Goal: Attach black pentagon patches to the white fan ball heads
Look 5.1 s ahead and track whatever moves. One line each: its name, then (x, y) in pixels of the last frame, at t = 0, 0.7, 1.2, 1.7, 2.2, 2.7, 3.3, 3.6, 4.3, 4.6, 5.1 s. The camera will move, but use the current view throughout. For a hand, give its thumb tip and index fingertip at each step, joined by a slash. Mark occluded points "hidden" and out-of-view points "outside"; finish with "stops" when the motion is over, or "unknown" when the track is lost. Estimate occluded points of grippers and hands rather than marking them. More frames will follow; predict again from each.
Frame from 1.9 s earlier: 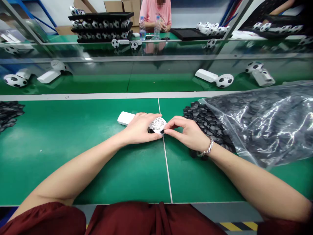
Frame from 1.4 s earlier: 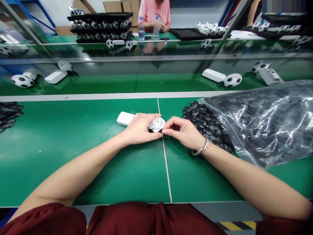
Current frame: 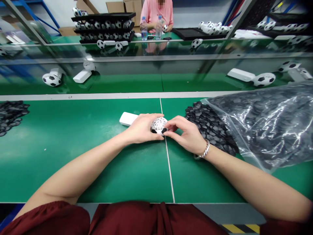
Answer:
white soccer-ball handheld fan: (86, 72) (86, 72) (86, 72) (86, 72) (86, 72) (86, 72) (86, 72) (86, 72) (152, 66) (154, 66) (111, 112)
black pentagon patch: (164, 131) (172, 122) (172, 124) (164, 134) (163, 133) (163, 134) (159, 136) stops
left hand: (164, 139)/(164, 116) (164, 138)/(165, 117) (164, 138)/(165, 116) (165, 140)/(167, 119) (165, 138)/(166, 119) (166, 140)/(167, 120) (165, 144)/(168, 122) (165, 145)/(169, 119) (154, 74)/(150, 71) (150, 80)/(146, 68) (108, 126)/(105, 112)
right hand: (165, 133)/(165, 130) (172, 123)/(168, 120) (172, 126)/(171, 122) (167, 133)/(166, 135) (166, 133)/(167, 133) (171, 124)/(173, 121) (187, 119)/(186, 120) (182, 119)/(180, 121) (183, 121)/(178, 125) (179, 121)/(176, 123) (176, 125)/(174, 128)

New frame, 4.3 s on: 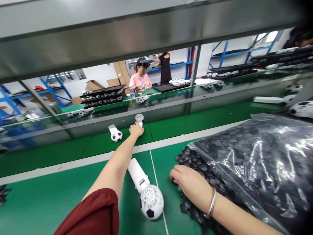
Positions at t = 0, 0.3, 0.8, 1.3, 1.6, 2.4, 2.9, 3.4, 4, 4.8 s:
white soccer-ball handheld fan: (146, 191) (146, 191) (146, 191) (153, 189) (152, 191) (153, 193) (150, 191) (150, 194) (150, 198) (149, 197)
white soccer-ball handheld fan: (139, 122) (140, 125) (100, 183) (94, 190) stops
black pentagon patch: (150, 213) (150, 213) (150, 213) (148, 204) (147, 206) (145, 205) hidden hidden hidden hidden
black pentagon patch: hidden hidden (166, 193) (162, 204) (159, 209) (158, 206) (145, 203) (143, 204) (145, 208) hidden
black pentagon patch: hidden hidden hidden hidden hidden hidden (179, 174) (159, 198) (157, 203) (155, 202)
left hand: (143, 126)/(139, 124) (139, 135)/(134, 125) (94, 207)/(94, 184) (156, 218)/(157, 181) (164, 220)/(158, 182) (160, 217)/(160, 186) (152, 211)/(153, 182) (151, 214)/(154, 186) (156, 216)/(155, 189) (156, 210)/(155, 189)
right hand: (178, 178)/(176, 184) (175, 178)/(173, 180) (168, 192)/(167, 195) (164, 204)/(163, 203) (161, 206)/(161, 205) (162, 197)/(168, 188) (182, 175)/(180, 176) (163, 200)/(158, 199) (159, 202)/(159, 203) (156, 202)/(161, 201)

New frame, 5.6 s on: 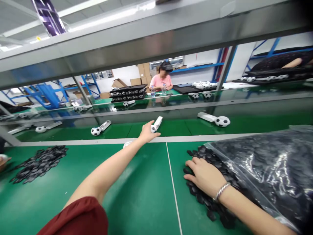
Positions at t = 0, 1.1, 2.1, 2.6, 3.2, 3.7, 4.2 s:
white soccer-ball handheld fan: (156, 125) (178, 130) stops
white soccer-ball handheld fan: (129, 144) (162, 166) (165, 168) stops
black pentagon patch: hidden (177, 166) (169, 173) (170, 173) (163, 173) stops
left hand: (160, 134)/(155, 122) (169, 177)/(165, 153) (172, 177)/(169, 155) (167, 175)/(167, 154) (156, 171)/(170, 157) (159, 174)/(173, 161) (175, 183)/(173, 160)
right hand: (188, 174)/(188, 168) (180, 171)/(176, 167) (172, 174)/(174, 164) (180, 162)/(179, 158) (181, 170)/(180, 171) (177, 175)/(174, 177) (173, 175)/(173, 175)

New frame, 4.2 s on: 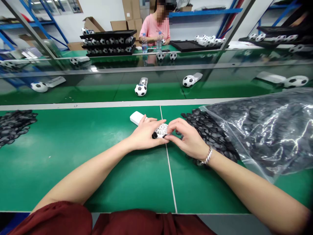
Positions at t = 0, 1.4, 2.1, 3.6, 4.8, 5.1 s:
white soccer-ball handheld fan: (158, 130) (159, 131) (159, 131) (159, 132) (162, 134) (163, 135)
black pentagon patch: (165, 136) (164, 139) (164, 140) (154, 138) hidden hidden
left hand: (169, 142)/(168, 122) (164, 144)/(165, 125) (165, 143)/(165, 126) (162, 147)/(169, 130) (167, 148)/(171, 135) (165, 148)/(171, 135)
right hand: (168, 135)/(169, 135) (163, 141)/(165, 127) (161, 140)/(164, 128) (180, 128)/(175, 128) (166, 143)/(169, 143) (172, 145)/(176, 142)

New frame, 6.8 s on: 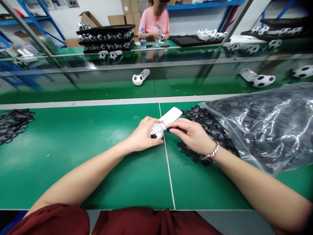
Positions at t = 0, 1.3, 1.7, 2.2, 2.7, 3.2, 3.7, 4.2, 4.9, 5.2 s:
white soccer-ball handheld fan: (160, 128) (160, 130) (158, 115) (183, 81) stops
white soccer-ball handheld fan: (140, 77) (140, 77) (140, 77) (140, 77) (198, 63) (213, 60) (284, 10) (170, 126) (158, 126) (158, 125)
black pentagon patch: (168, 129) (162, 136) hidden hidden hidden hidden hidden hidden hidden hidden
black pentagon patch: hidden hidden hidden hidden hidden hidden hidden (172, 124) (163, 134) (163, 132)
left hand: (162, 142)/(162, 123) (163, 138)/(165, 127) (152, 124)/(154, 114) (157, 83)/(152, 71) (179, 81)/(178, 72) (196, 79)/(192, 70) (190, 59)/(181, 47) (168, 132)/(164, 113) (167, 140)/(165, 116) (167, 137)/(165, 116)
right hand: (172, 129)/(165, 128) (162, 135)/(166, 132) (169, 127)/(172, 121) (171, 129)/(172, 125) (164, 137)/(167, 135) (163, 136)/(166, 136) (170, 131)/(169, 132) (174, 124)/(171, 126) (166, 134)/(166, 136) (167, 132)/(168, 126)

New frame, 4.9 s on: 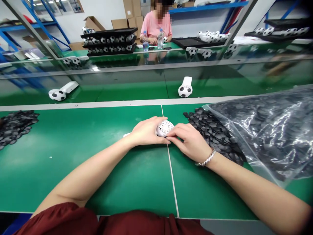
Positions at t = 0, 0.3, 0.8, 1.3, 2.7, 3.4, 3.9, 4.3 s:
black pentagon patch: (166, 137) (166, 135) (166, 136) (167, 135) (158, 132) stops
black pentagon patch: hidden hidden hidden hidden (174, 131) (172, 133) (170, 135) (168, 135)
left hand: (170, 143)/(168, 118) (170, 140)/(167, 119) (171, 141)/(169, 119) (169, 139)/(170, 120) (154, 132)/(169, 118) (171, 135)/(169, 136) (170, 141)/(167, 120) (170, 140)/(167, 121)
right hand: (169, 137)/(169, 139) (170, 135)/(171, 129) (172, 136)/(170, 137) (169, 136)/(170, 126) (175, 132)/(173, 133) (173, 134)/(174, 134) (173, 135)/(171, 136) (172, 135)/(169, 136)

